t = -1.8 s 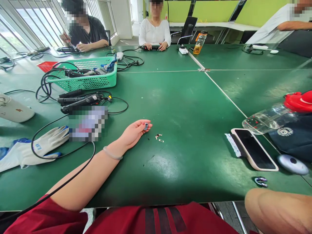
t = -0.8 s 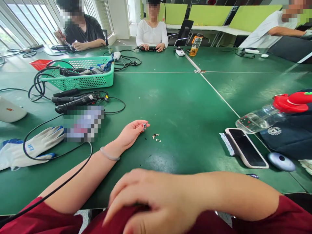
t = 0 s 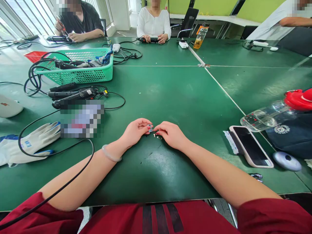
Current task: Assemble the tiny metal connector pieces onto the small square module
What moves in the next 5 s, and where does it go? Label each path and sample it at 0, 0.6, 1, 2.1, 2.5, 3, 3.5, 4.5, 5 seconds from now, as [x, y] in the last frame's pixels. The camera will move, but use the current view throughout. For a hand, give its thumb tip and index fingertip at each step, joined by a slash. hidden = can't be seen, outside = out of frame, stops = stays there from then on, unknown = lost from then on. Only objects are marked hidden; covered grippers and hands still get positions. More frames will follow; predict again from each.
left hand: [153, 127]/[152, 125] [152, 130]/[153, 124] [152, 131]/[156, 125] [151, 133]/[158, 129] [151, 134]/[158, 129] [151, 130]/[152, 126] [149, 131]/[150, 125] stops
right hand: [158, 131]/[153, 133] [156, 128]/[156, 129] [157, 130]/[156, 127] [159, 131]/[156, 126] [158, 131]/[156, 126] [156, 132]/[157, 135] [156, 132]/[156, 135] [155, 134]/[152, 134] [155, 133]/[156, 137]

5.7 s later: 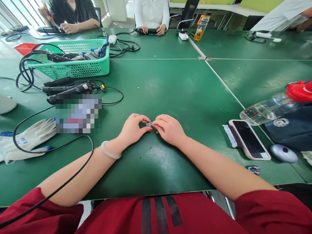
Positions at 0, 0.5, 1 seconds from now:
left hand: [151, 127]/[150, 122] [146, 123]/[145, 119] [152, 121]/[148, 118]
right hand: [153, 125]/[152, 126] [147, 132]/[147, 132] [153, 122]/[150, 122]

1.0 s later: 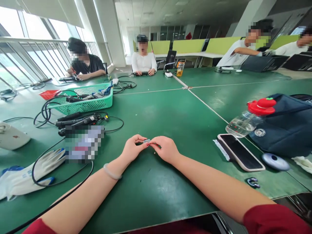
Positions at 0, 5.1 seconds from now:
right hand: [150, 143]/[148, 144] [165, 142]/[161, 147]

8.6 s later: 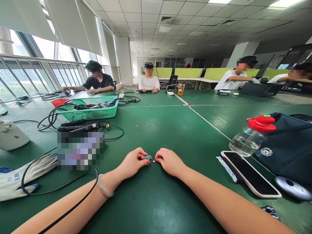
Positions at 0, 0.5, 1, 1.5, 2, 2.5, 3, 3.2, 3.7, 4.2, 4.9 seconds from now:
tiny rectangular metal connector: [155, 161] [154, 161] [153, 155] [149, 158] [148, 158] hidden hidden hidden hidden hidden hidden
right hand: [158, 158]/[156, 162] [157, 159]/[157, 162] [156, 154]/[156, 157] [152, 158]/[151, 160] [151, 158]/[149, 157] [152, 169]/[151, 163] [157, 168]/[156, 169] [157, 165]/[156, 168] [154, 155]/[150, 152] [154, 158]/[144, 149] [150, 158]/[149, 152]

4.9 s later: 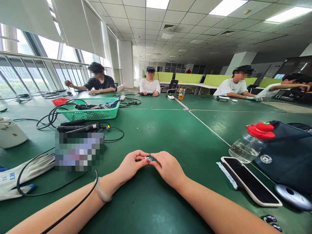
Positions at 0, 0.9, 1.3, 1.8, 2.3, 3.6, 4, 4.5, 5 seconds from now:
small square module: [149, 159] [141, 160] hidden hidden hidden hidden hidden hidden hidden
small square module: hidden hidden hidden hidden hidden hidden [146, 153] [148, 157] [150, 159]
left hand: [152, 160]/[150, 157] [143, 160]/[147, 155] [114, 145]/[118, 143] [115, 147]/[117, 146] [118, 143]/[121, 140] [143, 152]/[146, 149] [146, 157]/[150, 150] [148, 161]/[150, 153] [151, 164]/[152, 157]
right hand: [151, 161]/[150, 155] [145, 173]/[147, 170] [148, 171]/[148, 174] [149, 172]/[149, 174] [150, 172]/[149, 174] [150, 163]/[151, 164] [152, 158]/[152, 158] [151, 157]/[152, 156] [152, 158]/[151, 151]

